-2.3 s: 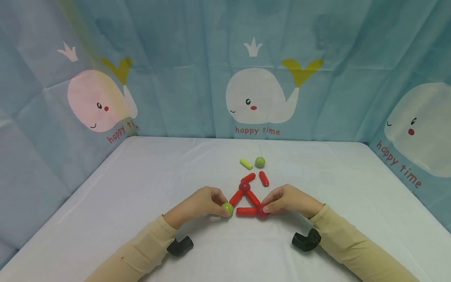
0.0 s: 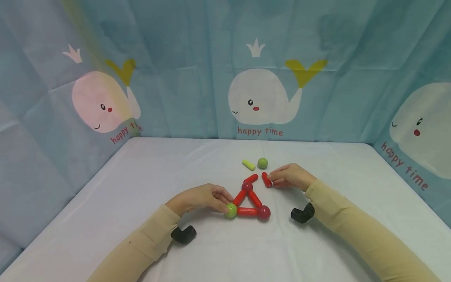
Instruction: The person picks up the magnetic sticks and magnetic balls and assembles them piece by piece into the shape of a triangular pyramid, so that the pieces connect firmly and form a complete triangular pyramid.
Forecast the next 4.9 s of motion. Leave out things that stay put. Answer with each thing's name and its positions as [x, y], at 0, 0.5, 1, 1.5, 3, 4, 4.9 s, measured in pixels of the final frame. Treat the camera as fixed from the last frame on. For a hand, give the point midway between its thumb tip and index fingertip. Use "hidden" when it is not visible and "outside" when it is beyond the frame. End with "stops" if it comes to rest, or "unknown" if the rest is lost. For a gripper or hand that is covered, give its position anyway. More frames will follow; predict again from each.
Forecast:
red magnetic stick: [266, 179] [267, 180] [266, 180] [265, 182] [256, 196] [256, 199] [257, 201]
left hand: [226, 208] [227, 208] [226, 208] [226, 208] [226, 209] [226, 209] [233, 189]
right hand: [266, 177] [262, 179] [261, 181] [259, 182] [252, 196] [251, 199] [259, 213]

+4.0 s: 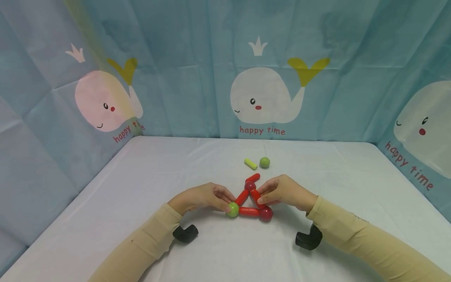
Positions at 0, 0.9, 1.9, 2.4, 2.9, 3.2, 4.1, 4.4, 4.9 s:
red magnetic stick: [253, 178] [253, 178] [255, 177] [252, 177] [241, 175] [243, 175] [249, 182] stops
left hand: [228, 208] [235, 189] [252, 177] [247, 180] [239, 176] [240, 175] [246, 184] [246, 185] [240, 171]
right hand: [252, 199] [261, 213] stops

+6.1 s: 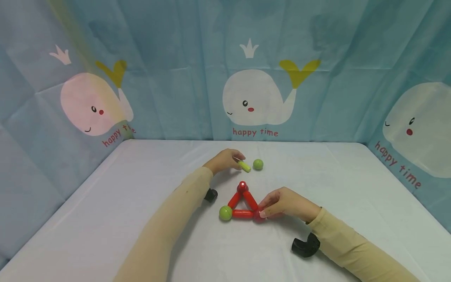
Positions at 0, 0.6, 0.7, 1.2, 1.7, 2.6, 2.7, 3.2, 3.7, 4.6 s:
red magnetic triangle frame: [242, 205] [243, 203] [244, 200] [242, 189] stops
green magnetic ball: [225, 213] [226, 210] [226, 207] [226, 195] stops
red magnetic stick: [251, 202] [251, 199] [251, 196] [249, 184] stops
red magnetic stick: [242, 186] [243, 183] [244, 181] [242, 171] stops
yellow-green magnetic stick: [244, 166] [239, 170] [236, 170] [223, 175] [222, 172] [234, 179] stops
left hand: [239, 165] [232, 172] [228, 173] [214, 178] [214, 176] [230, 182] [230, 183] [230, 184] [233, 176] [235, 178]
right hand: [254, 214] [254, 211] [254, 209] [252, 196] [247, 180] [242, 180] stops

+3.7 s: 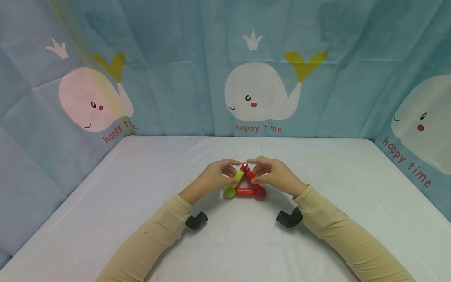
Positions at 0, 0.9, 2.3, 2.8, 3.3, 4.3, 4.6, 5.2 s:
green magnetic ball: [261, 157] [261, 157] [261, 157] [261, 157] [261, 157] [261, 163] [259, 159] [252, 156]
left hand: [236, 174] [237, 176] [226, 187] stops
right hand: [246, 172] [245, 175] [255, 187] [266, 158] [260, 156] [257, 161] [256, 158] [250, 154]

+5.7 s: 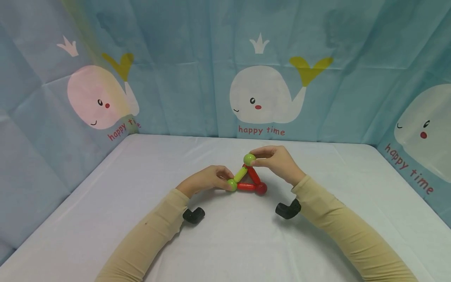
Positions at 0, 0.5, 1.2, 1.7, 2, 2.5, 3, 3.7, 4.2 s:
left hand: [230, 185] [229, 185] [236, 177] [235, 177] [235, 176] [236, 176] [236, 177] [230, 184] [230, 184]
right hand: [246, 158] [244, 161] [247, 175] [248, 175] [248, 165] [243, 163] stops

